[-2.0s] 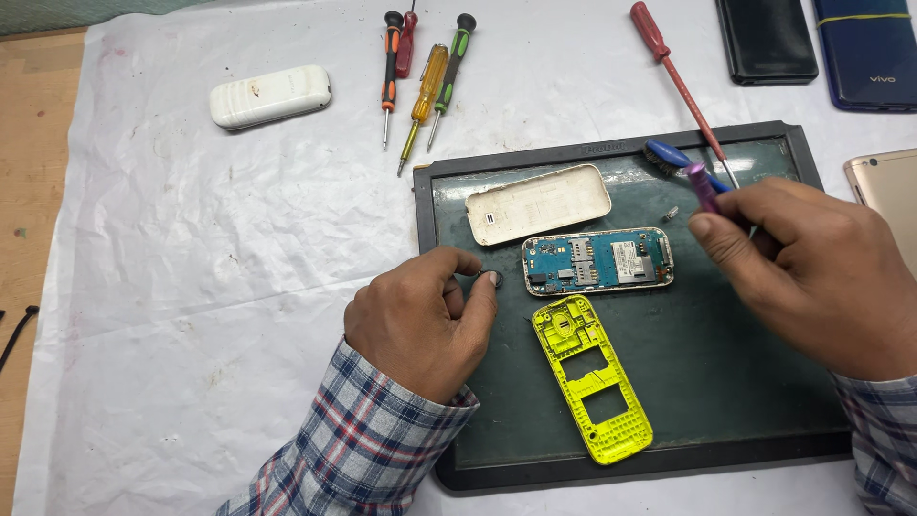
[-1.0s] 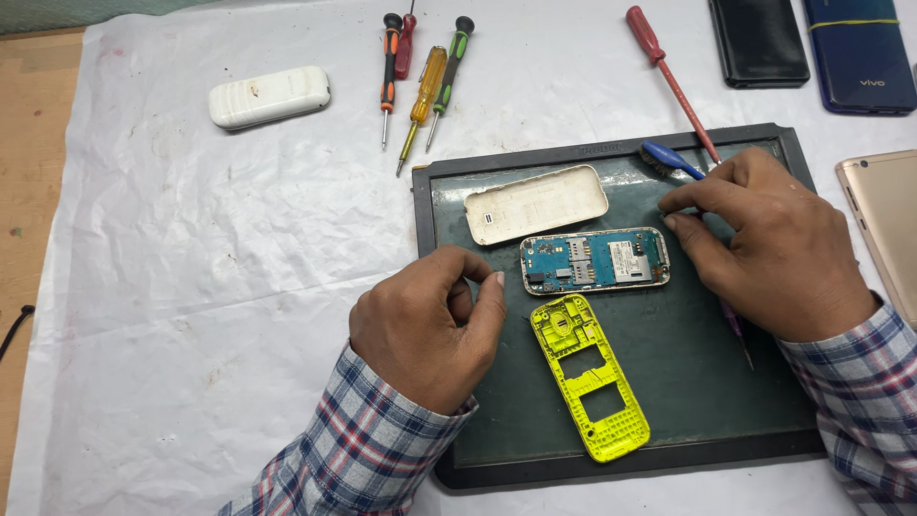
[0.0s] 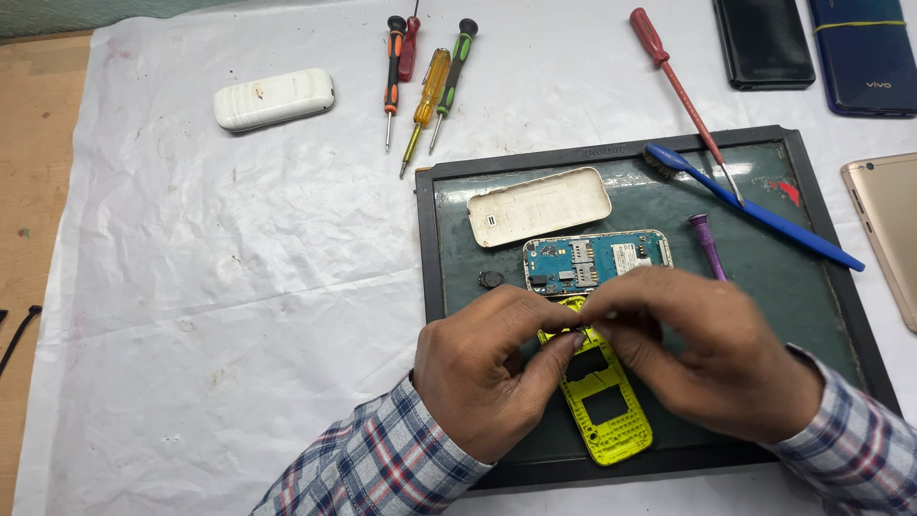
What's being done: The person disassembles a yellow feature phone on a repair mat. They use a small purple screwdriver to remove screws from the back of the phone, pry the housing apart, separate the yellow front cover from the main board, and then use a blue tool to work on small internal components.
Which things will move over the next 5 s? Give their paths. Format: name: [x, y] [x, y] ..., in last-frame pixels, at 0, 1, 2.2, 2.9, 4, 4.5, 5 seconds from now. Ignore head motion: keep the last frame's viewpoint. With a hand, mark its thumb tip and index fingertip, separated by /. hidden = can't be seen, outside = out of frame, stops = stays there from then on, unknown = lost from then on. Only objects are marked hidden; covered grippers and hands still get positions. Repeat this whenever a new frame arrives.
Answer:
blue toothbrush: [755, 209] [715, 186] [751, 150] [623, 298] [616, 303] [634, 296] [623, 292]
small metal phone component: [582, 324] [562, 325] [568, 321] [556, 311] hidden [539, 297] [541, 289]
long red screwdriver: [686, 97] [675, 103] [665, 118] stops
left hand: [571, 346]/[574, 321] [564, 340]/[555, 329] [564, 340]/[557, 323] [563, 333]/[557, 311] [566, 333]/[556, 315] [535, 311]/[524, 298] [533, 298]/[539, 276]
right hand: [610, 333]/[593, 308] [730, 204]/[730, 174] [748, 159]/[758, 145] [642, 313]/[631, 289] [635, 314]/[626, 291] [650, 306]/[643, 281] [636, 307]/[629, 282]

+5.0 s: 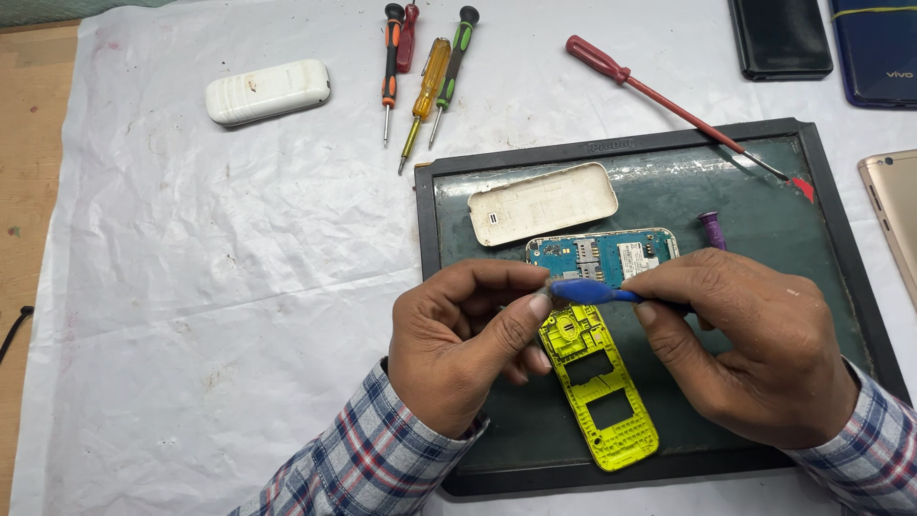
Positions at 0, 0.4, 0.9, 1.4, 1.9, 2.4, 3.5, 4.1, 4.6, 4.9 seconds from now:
blue toothbrush: [630, 295] [617, 295] [608, 296] [618, 286] [607, 294] [610, 303] [617, 298] [610, 302] [611, 297] [620, 292]
left hand: [536, 301]/[542, 277] [538, 301]/[558, 280] [545, 307]/[574, 298] [528, 291]/[557, 276] [541, 305]/[570, 293] [545, 310]/[576, 304] [529, 299]/[558, 283] [547, 308]/[560, 293] [545, 309]/[554, 295] [531, 298]/[550, 287]

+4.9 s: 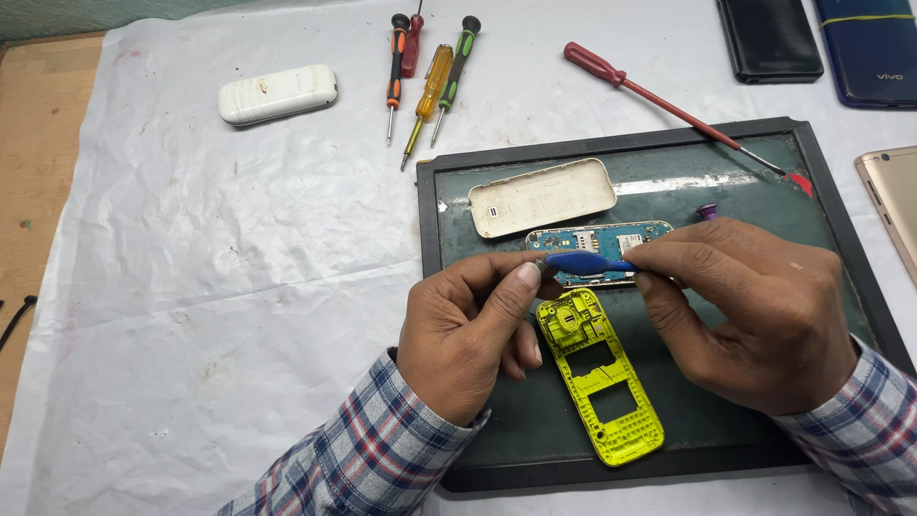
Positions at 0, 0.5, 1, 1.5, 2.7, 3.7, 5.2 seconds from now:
right hand: [642, 276]/[637, 247] [646, 277]/[641, 248] [645, 276]/[641, 246] [641, 279]/[637, 249] [629, 291]/[625, 263] [637, 288]/[631, 263] [643, 275]/[639, 249]

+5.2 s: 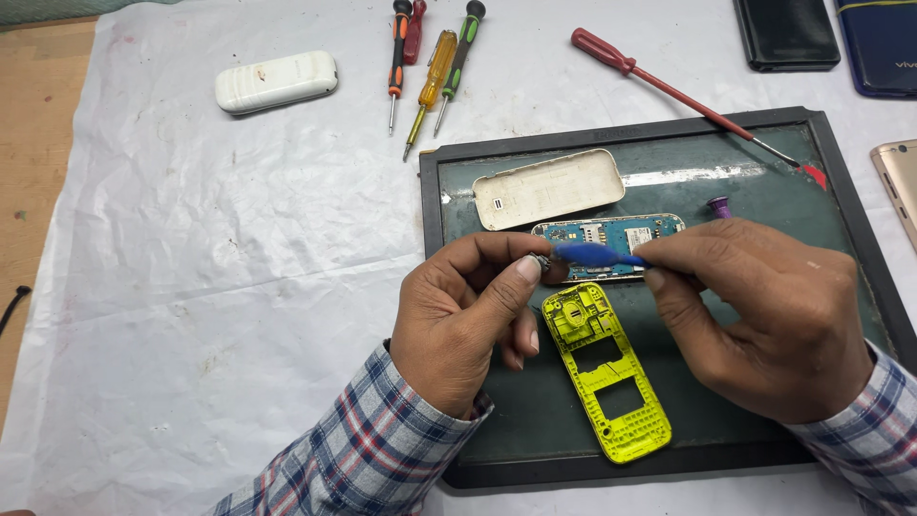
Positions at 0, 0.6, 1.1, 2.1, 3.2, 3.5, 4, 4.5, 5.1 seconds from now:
blue toothbrush: [633, 259] [656, 249] [628, 276] [634, 266] [639, 271] [632, 280] [634, 290] [646, 266] [638, 272]
small metal phone component: [542, 261] hidden hidden [545, 263] [555, 277] [555, 283] [557, 279] [559, 275] [554, 268]
left hand: [528, 265]/[543, 249] [531, 264]/[531, 256] [537, 270]/[553, 248] [531, 268]/[542, 247] [551, 287]/[554, 255] [560, 293]/[568, 263] [557, 290]/[565, 260] [545, 282]/[555, 261] [536, 272]/[554, 260]
right hand: [652, 271]/[648, 245] [669, 263]/[669, 226] [648, 287]/[641, 257] [653, 277]/[650, 245] [657, 279]/[651, 254] [654, 287]/[648, 258] [646, 302]/[637, 274] [659, 275]/[657, 245] [660, 281]/[658, 254]

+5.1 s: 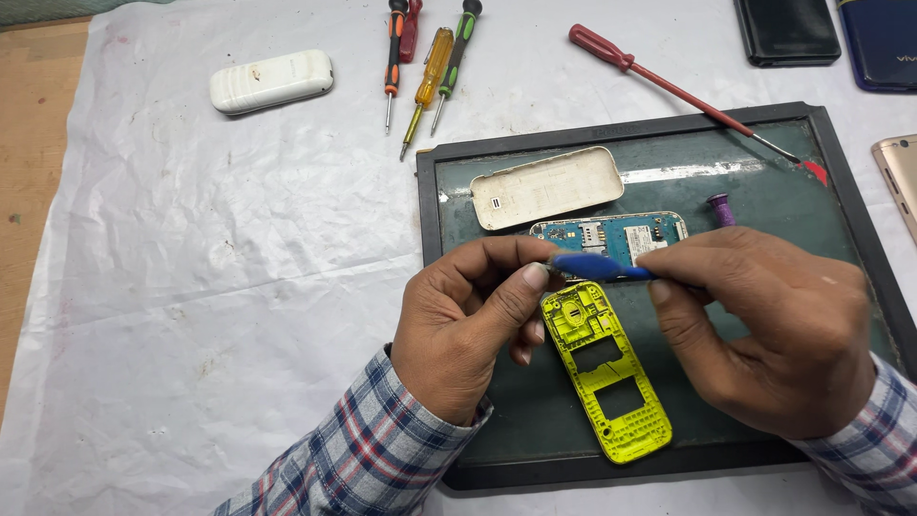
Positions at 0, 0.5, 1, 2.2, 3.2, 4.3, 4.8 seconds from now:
blue toothbrush: [638, 271] [638, 269] [635, 267] [635, 265] [634, 269] [685, 197] [738, 187]
left hand: [534, 272]/[552, 260] [531, 270]/[549, 254] [530, 268]/[548, 251] [534, 276]/[545, 257] [541, 277]/[549, 264] [532, 273]/[531, 258] [544, 290]/[549, 271]
right hand: [659, 280]/[657, 253] [656, 278]/[652, 253] [657, 277]/[652, 251] [657, 275]/[652, 249] [653, 279]/[653, 247] [709, 212]/[708, 186] [732, 195]/[733, 176]

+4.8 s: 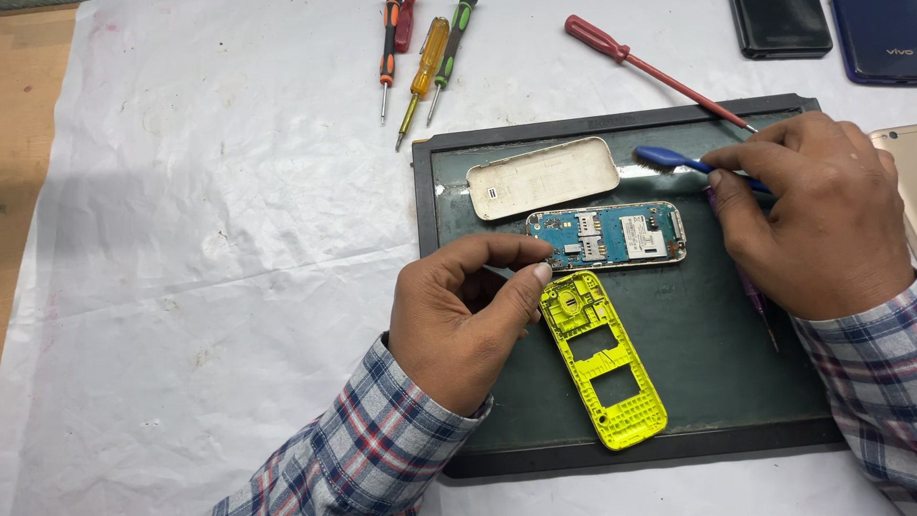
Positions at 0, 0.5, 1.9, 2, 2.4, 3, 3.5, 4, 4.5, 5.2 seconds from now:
small metal phone component: [550, 264] [586, 295] [581, 302] [579, 303] [575, 308] [577, 307] [576, 310] [591, 298] hidden hidden
left hand: [542, 275]/[546, 257] [572, 304]/[562, 280] [542, 301]/[541, 258] [542, 301]/[541, 259] [544, 301]/[543, 258] [544, 304]/[543, 261] [546, 304]/[545, 260] [544, 300]/[541, 259] [544, 301]/[543, 257] [490, 248]/[482, 200]
right hand: [726, 183]/[727, 164] [625, 310]/[614, 271] [611, 321]/[590, 288] [610, 322]/[589, 289] [606, 330]/[584, 296] [617, 347]/[585, 304] [622, 352]/[579, 310] [631, 337]/[597, 296] [625, 353]/[579, 310] [684, 211]/[684, 189]

